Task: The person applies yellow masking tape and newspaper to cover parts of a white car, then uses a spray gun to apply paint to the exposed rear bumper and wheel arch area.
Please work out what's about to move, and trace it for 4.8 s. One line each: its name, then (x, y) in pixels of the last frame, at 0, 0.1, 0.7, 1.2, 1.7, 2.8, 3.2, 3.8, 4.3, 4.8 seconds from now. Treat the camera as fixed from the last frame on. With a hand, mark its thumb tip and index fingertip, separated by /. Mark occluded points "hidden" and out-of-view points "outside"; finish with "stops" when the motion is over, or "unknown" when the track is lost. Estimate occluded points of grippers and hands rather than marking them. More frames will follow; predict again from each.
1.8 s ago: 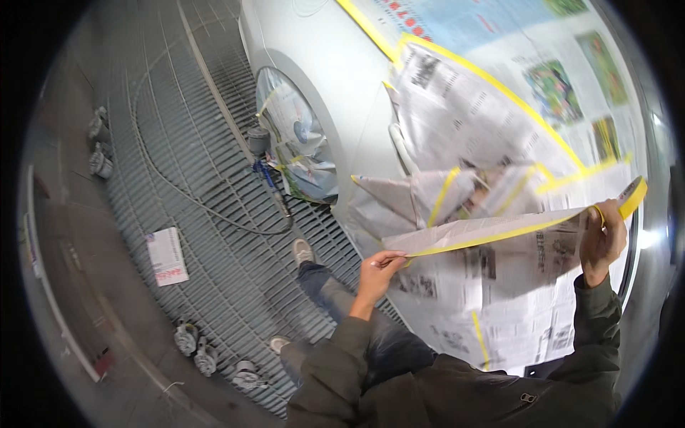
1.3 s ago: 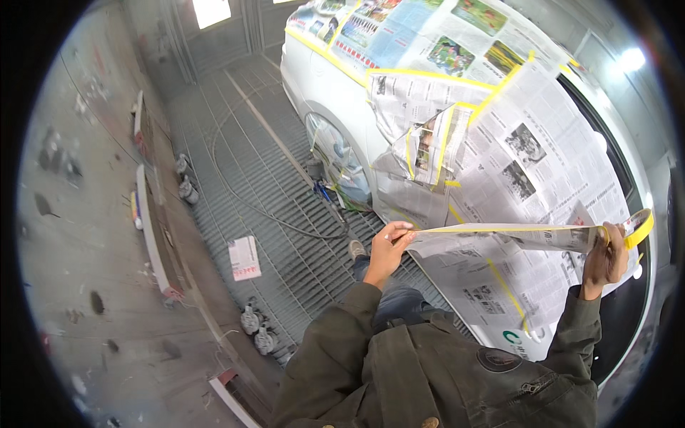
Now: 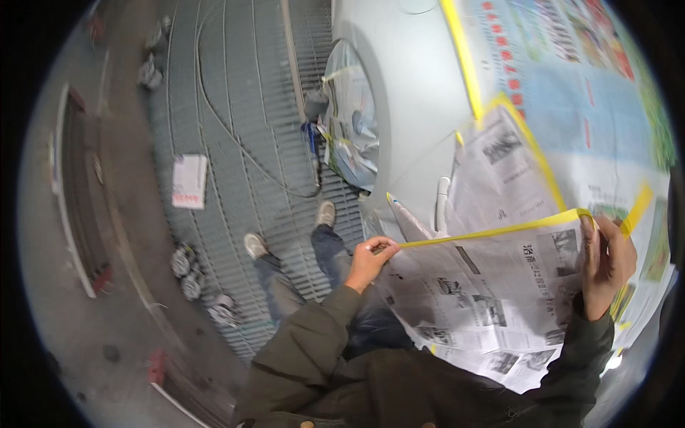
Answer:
newspaper sheet with yellow tape edge: (484, 291) (465, 289) (444, 264) (438, 248) stops
roll of yellow masking tape: (634, 211) (627, 191) (621, 101) (637, 100) (618, 101) (617, 76) (621, 77) (628, 79) (634, 82) hidden
left hand: (393, 248)/(392, 248) (389, 245)/(388, 242) (386, 239)/(383, 235) (380, 222)/(383, 222) (377, 225)/(377, 224) (385, 219)/(383, 221) (388, 218)/(386, 220) (387, 221)/(379, 230) (398, 235)/(392, 223) (397, 238)/(389, 219)
right hand: (591, 227)/(599, 226) (581, 200)/(588, 199) (586, 127)/(597, 124) (604, 130)/(615, 123) (596, 144)/(605, 139) (603, 104)/(616, 92) (598, 97)/(615, 88) (603, 103)/(620, 94) (603, 107)/(618, 95) (607, 109)/(621, 96)

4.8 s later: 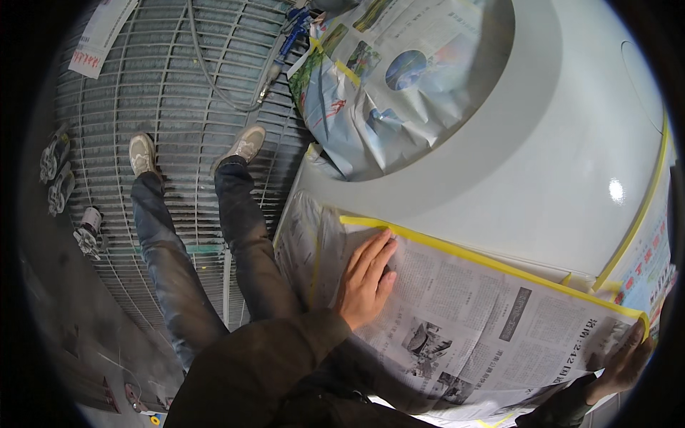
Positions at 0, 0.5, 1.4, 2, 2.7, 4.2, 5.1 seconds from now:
newspaper sheet with yellow tape edge: (469, 336) (468, 337) (471, 335) (472, 337) (473, 339) (499, 337) (500, 342)
left hand: (392, 272)/(394, 242) (367, 250)/(366, 227) (397, 266)/(398, 237) (421, 288)/(426, 254) (462, 311)/(469, 272) (527, 342)/(539, 293) (537, 348)/(546, 297)
right hand: (639, 328)/(645, 325) (639, 330)/(644, 324) (637, 330)/(643, 326) (635, 328)/(639, 327) (637, 323)/(637, 325) (628, 322)/(632, 332) (602, 364)/(609, 364)

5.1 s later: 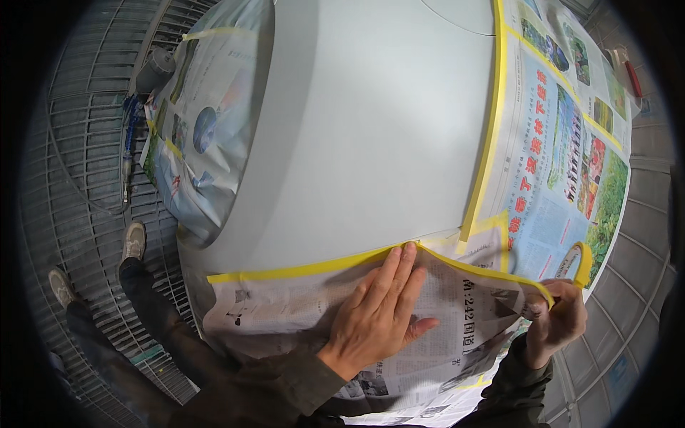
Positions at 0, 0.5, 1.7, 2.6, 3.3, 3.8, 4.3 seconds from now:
newspaper sheet with yellow tape edge: (385, 332) (380, 329) (383, 335) (371, 335) (357, 328) stops
roll of yellow masking tape: (575, 267) (550, 264) (546, 266) (545, 262) (551, 254) (553, 251) (551, 247)
left hand: (436, 318)/(416, 269) (437, 314)/(416, 272) (451, 314)/(433, 273) (414, 314)/(389, 279) (276, 307)/(243, 284) (251, 297)/(226, 279) (246, 292)/(226, 278)
right hand: (528, 297)/(544, 288) (517, 280)/(531, 301) (487, 269)/(494, 249) (495, 264)/(497, 247) (510, 253)/(510, 237) (511, 251)/(512, 235) (508, 247)/(507, 232)

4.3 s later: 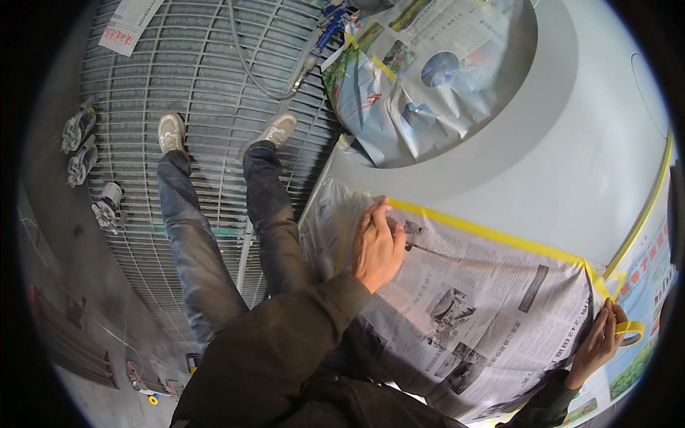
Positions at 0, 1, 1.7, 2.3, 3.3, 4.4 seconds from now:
newspaper sheet with yellow tape edge: (482, 316) (468, 340) (483, 345) (481, 321) (478, 313) (451, 314)
roll of yellow masking tape: (628, 333) (587, 394) (416, 409) (419, 424) (440, 412) (453, 424)
left hand: (398, 228)/(386, 206) (386, 342)/(390, 309) (428, 376)/(483, 392) (421, 373)/(424, 370) (444, 378)/(454, 377) (389, 217)/(382, 225)
right hand: (606, 314)/(611, 302) (563, 366)/(591, 354) (389, 397)/(404, 384) (396, 412)/(407, 410) (438, 379)/(443, 381) (460, 400)/(456, 400)

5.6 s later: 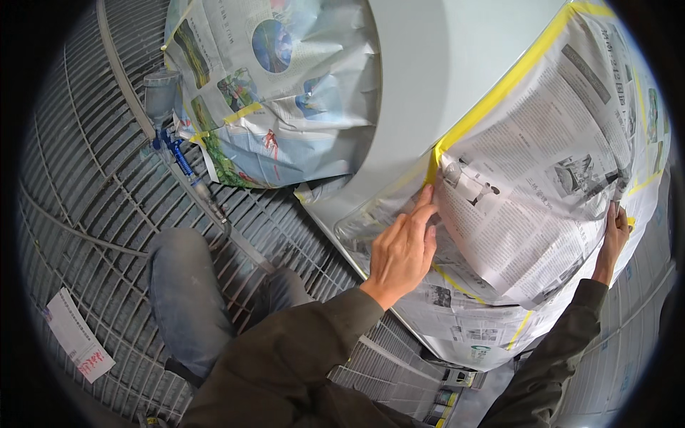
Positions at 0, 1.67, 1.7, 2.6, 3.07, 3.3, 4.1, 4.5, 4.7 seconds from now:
newspaper sheet with yellow tape edge: (541, 171) (551, 173) (551, 168) (570, 170) (562, 181) (542, 160) (536, 163) (550, 160) (556, 173)
roll of yellow masking tape: (629, 224) (628, 223) (628, 222) (568, 280) (556, 289) (556, 286) (557, 292) (554, 311) (523, 308)
left hand: (428, 229)/(430, 207) (474, 216)/(486, 210) (484, 217)/(499, 214) (609, 169)/(617, 159) (599, 177)/(623, 169) (448, 192)/(426, 179) (432, 208)/(419, 199) (513, 263)/(521, 254) (518, 284)/(525, 266)
right hand: (613, 206)/(609, 206) (604, 203)/(606, 201) (604, 202)/(606, 199) (554, 271)/(552, 261) (538, 268)/(532, 276) (539, 261)/(536, 277) (539, 261)/(539, 275) (542, 283)/(551, 287) (524, 314)/(534, 300)

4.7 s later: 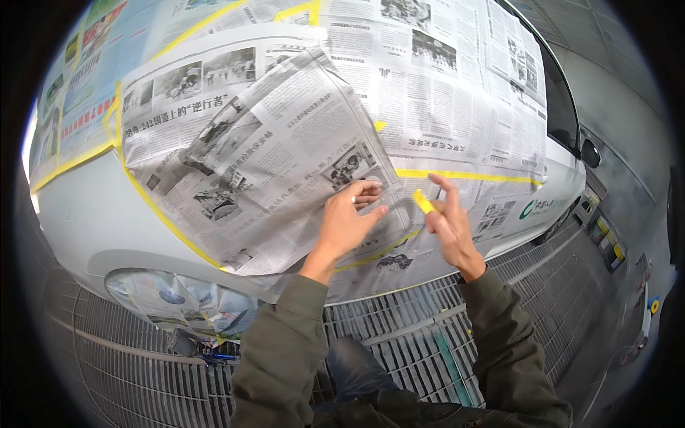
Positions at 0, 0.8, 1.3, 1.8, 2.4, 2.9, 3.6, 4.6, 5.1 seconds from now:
roll of yellow masking tape: (426, 205) (428, 199) (459, 221) (358, 278) (343, 261) (337, 255) (410, 201) (435, 190) (457, 198)
left hand: (387, 208)/(379, 187) (391, 186)/(378, 191) (413, 191)/(394, 190) (350, 285)/(347, 278) (251, 265)/(246, 269) (280, 260)/(271, 263) (285, 260)/(280, 262) (357, 216)/(344, 223) (398, 196)/(383, 205)
right hand: (428, 212)/(434, 180) (420, 195)/(425, 199) (467, 208)/(460, 199) (362, 285)/(348, 248) (325, 265)/(333, 265) (322, 258)/(331, 257) (397, 207)/(410, 205) (416, 205)/(421, 204) (464, 179)/(456, 177)

